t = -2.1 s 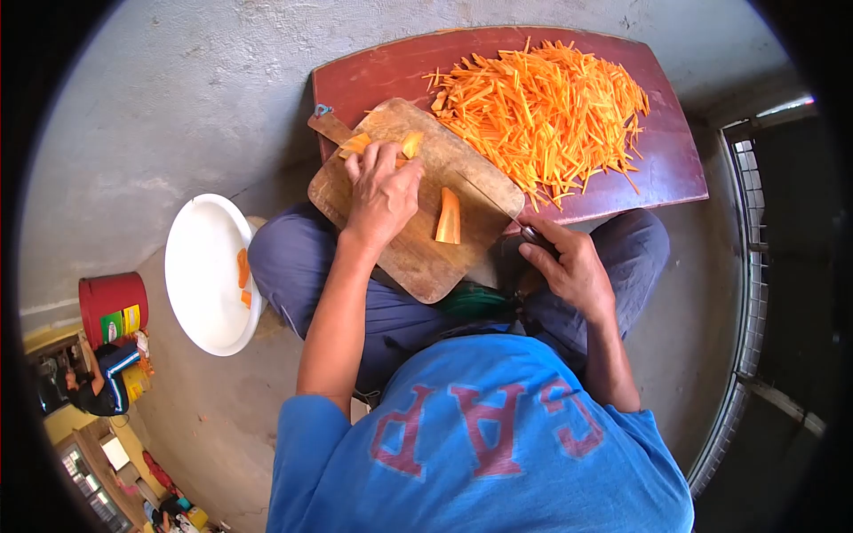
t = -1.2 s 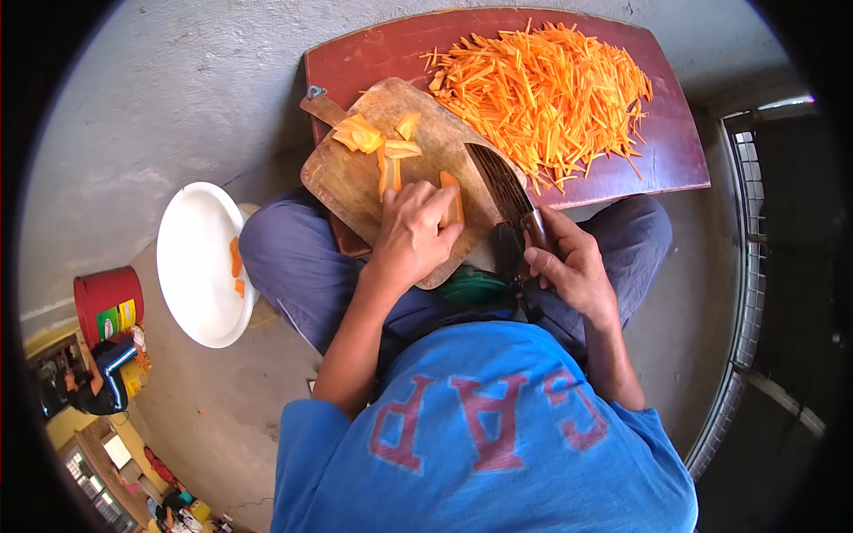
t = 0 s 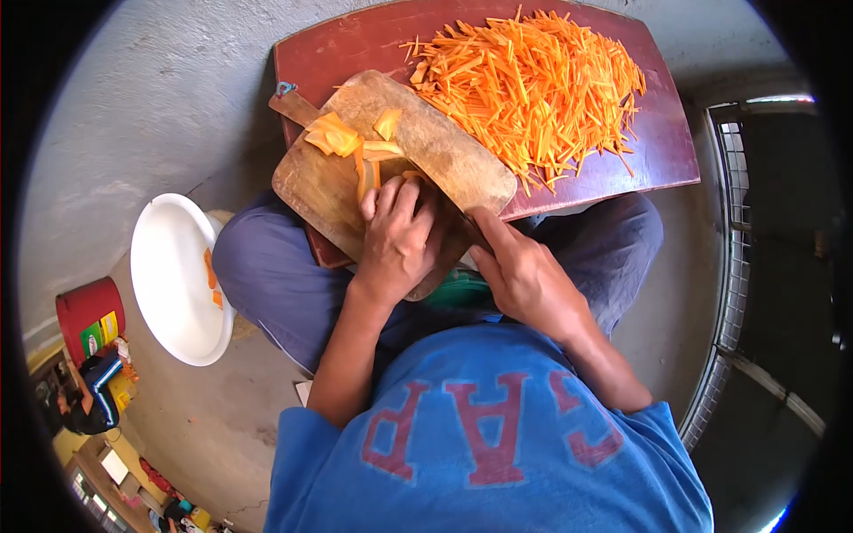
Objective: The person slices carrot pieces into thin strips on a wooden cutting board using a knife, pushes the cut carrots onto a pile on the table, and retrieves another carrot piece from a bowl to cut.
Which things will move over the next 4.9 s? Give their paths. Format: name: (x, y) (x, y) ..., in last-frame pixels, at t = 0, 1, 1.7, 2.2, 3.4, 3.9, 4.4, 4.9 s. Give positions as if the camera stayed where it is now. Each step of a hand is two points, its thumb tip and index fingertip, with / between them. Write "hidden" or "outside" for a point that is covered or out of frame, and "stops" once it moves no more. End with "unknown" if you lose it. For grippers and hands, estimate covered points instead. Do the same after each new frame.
kitchen knife: (453, 207) (450, 213) (438, 206) (434, 205) (430, 208) (448, 226) (436, 209) (433, 217)
long wide carrot piece: (414, 179) (410, 176) (414, 183) (424, 182) stops
left hand: (441, 223)/(437, 195) (436, 221)/(434, 195) (436, 220)/(435, 200) (430, 224)/(434, 205) (429, 227)/(429, 218) (430, 231)/(431, 225) (417, 235)/(421, 231) (438, 233)/(430, 226)
right hand: (477, 257)/(471, 212) (472, 260)/(470, 220) (463, 256)/(461, 218) (463, 259)/(457, 215) (460, 262)/(456, 220) (471, 276)/(467, 232) (472, 265)/(463, 219) (461, 270)/(456, 229)

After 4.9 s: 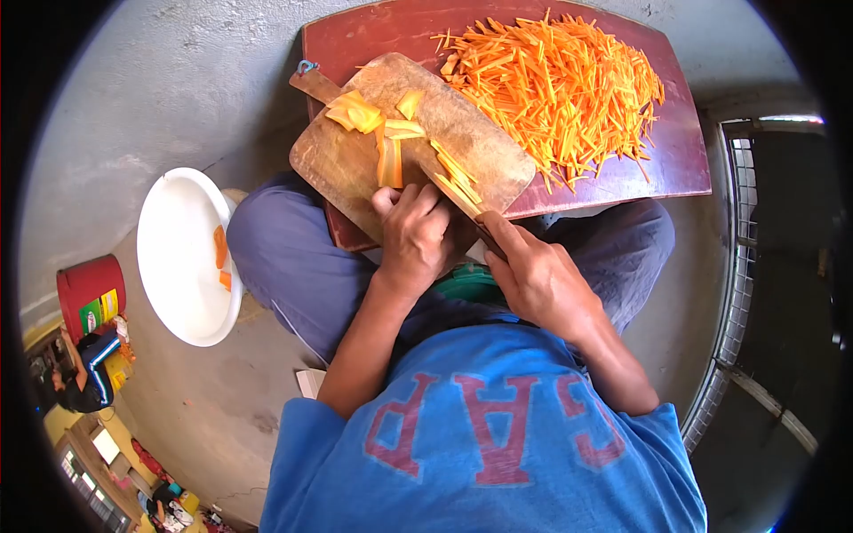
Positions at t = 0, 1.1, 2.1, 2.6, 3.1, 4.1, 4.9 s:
kitchen knife: (461, 204) (456, 201) (474, 198) (483, 220) (490, 221) (457, 229) (472, 198)
long wide carrot piece: (454, 176) (454, 174) (461, 171) (461, 171) (461, 171) (461, 171) (443, 156)
left hand: (461, 222)/(454, 214) (458, 223)/(450, 219) (432, 197)/(427, 191) (448, 168)/(461, 130) (465, 179)/(457, 129) (397, 139)/(378, 122) (397, 151)/(393, 130)
right hand: (486, 259)/(484, 218) (482, 254)/(480, 215) (508, 250)/(494, 211) (502, 268)/(485, 231) (508, 268)/(489, 235) (489, 268)/(480, 232) (503, 230)/(495, 197)

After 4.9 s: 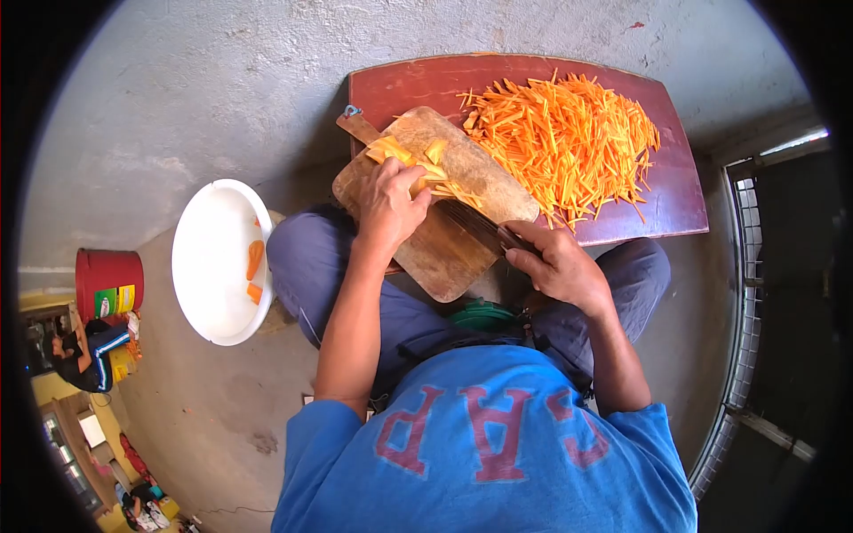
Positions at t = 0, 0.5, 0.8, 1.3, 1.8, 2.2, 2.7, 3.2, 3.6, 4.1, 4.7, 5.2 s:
kitchen knife: (482, 228) (536, 163) (497, 197) (508, 219) (493, 236) (472, 217) (478, 229) (473, 233) (474, 235) (471, 235) (475, 237) (489, 224)
small narrow carrot piece: (432, 171) (432, 171) (438, 161) (462, 207) (460, 202) (460, 197) (461, 207) (455, 205) (457, 209) (458, 208) (459, 203) hidden
left hand: (424, 190)/(421, 172) (424, 194)/(418, 177) (434, 178)/(427, 161) (451, 226)/(446, 216) (456, 229)/(458, 220) (448, 235)/(457, 219) (441, 233)/(453, 218) (439, 234)/(449, 223) (438, 235)/(450, 221) (439, 232)/(448, 222) (438, 231)/(447, 219) (424, 214)/(427, 206)
right hand: (507, 255)/(502, 229) (547, 185)/(549, 168) (516, 228)/(513, 204) (527, 253)/(529, 227) (508, 278)/(507, 240) (490, 261)/(489, 230) (490, 271)/(490, 234) (484, 266)/(484, 230) (490, 276)/(491, 241) (489, 275)/(489, 242) (494, 271)/(493, 240) (514, 252)/(513, 235)

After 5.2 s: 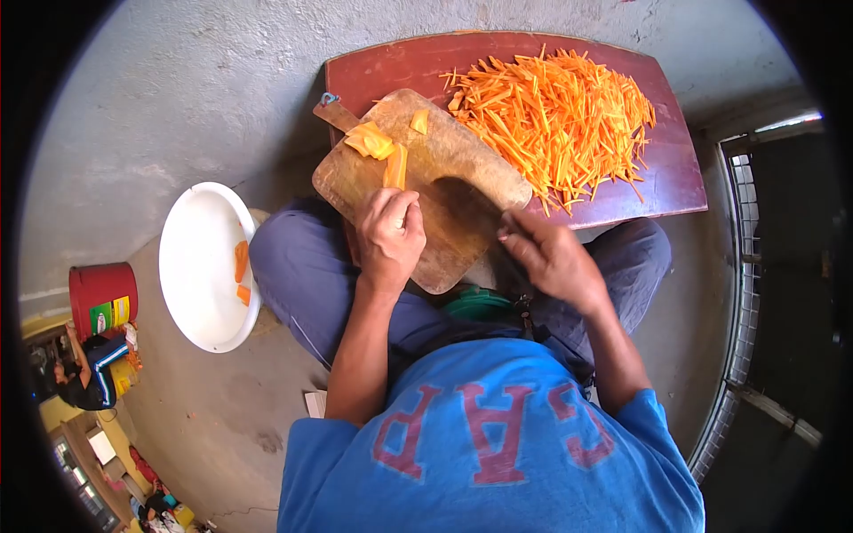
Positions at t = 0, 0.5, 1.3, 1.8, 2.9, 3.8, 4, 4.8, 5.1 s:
kitchen knife: (480, 211) (511, 182) (510, 200) (493, 204) (485, 221) (460, 208) (463, 216) (451, 204) (447, 198)
rectangular carrot slab: (396, 168) (396, 168) (405, 173) (442, 196) (442, 200) (427, 188) (442, 194) stops
left hand: (411, 203)/(413, 195) (360, 124)/(333, 112) (396, 197)/(415, 149) (451, 211)/(444, 185) (420, 204)/(418, 177) (440, 224)/(442, 209) (437, 221)/(442, 207) (431, 229)/(438, 214) (428, 230)/(438, 213)
right hand: (508, 240)/(506, 221) (530, 225)/(530, 197) (517, 245)/(519, 213) (513, 246)/(512, 215) (509, 266)/(506, 228) (479, 249)/(475, 214) (485, 255)/(478, 219) (471, 243)/(467, 214) (468, 240)/(465, 209)

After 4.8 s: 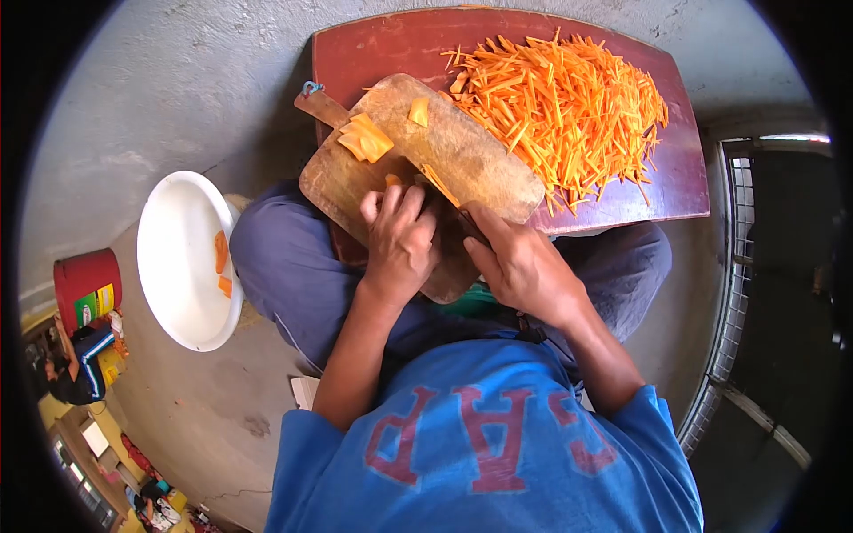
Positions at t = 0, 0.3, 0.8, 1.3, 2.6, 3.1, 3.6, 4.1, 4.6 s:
kitchen knife: (452, 207) (449, 201) (459, 219) (446, 209) (452, 238) (535, 160) (570, 194) (562, 192) (564, 174)
rectangular carrot slab: (439, 185) (443, 190) (443, 196) (443, 192) (449, 203) (526, 136) hidden hidden hidden
left hand: (427, 229)/(435, 212) (424, 229)/(435, 211) (434, 228)/(435, 217) (430, 228)/(429, 225) (405, 207)/(406, 207) (429, 199)/(422, 185) (539, 137)/(544, 105) (536, 126)/(524, 89) (439, 108)/(460, 86)
right hand: (473, 251)/(470, 218) (470, 249)/(469, 214) (483, 279)/(477, 233) (470, 263)/(461, 222) (479, 274)/(475, 248) (548, 197)/(549, 161) (567, 244)/(559, 205) (564, 236)/(557, 202) (573, 213)/(577, 185)

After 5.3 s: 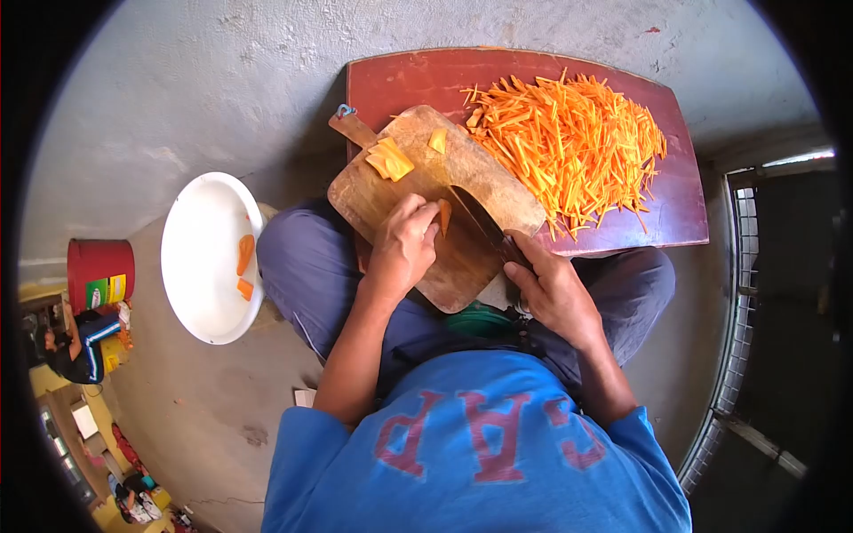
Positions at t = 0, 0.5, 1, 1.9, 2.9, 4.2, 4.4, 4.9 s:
kitchen knife: (489, 227) (485, 236) (475, 235) (467, 229) (503, 204) (554, 225) (534, 236) (509, 242)
short carrot wedge: (439, 140) (439, 140) (439, 140) (439, 140) (439, 140) (438, 141) (452, 163) (469, 220)
left hand: (432, 228)/(437, 204) (444, 231)/(453, 220) (443, 227)/(452, 217) (437, 235)/(446, 228) (430, 216)/(429, 213) (449, 149)/(449, 132) (457, 171)/(451, 156) (460, 236)/(466, 220)
right hand: (507, 269)/(509, 238) (504, 278)/(504, 244) (493, 273)/(492, 240) (487, 267)/(485, 234) (525, 241)/(526, 221) (562, 278)/(568, 241) (547, 283)/(550, 248) (523, 279)/(524, 247)

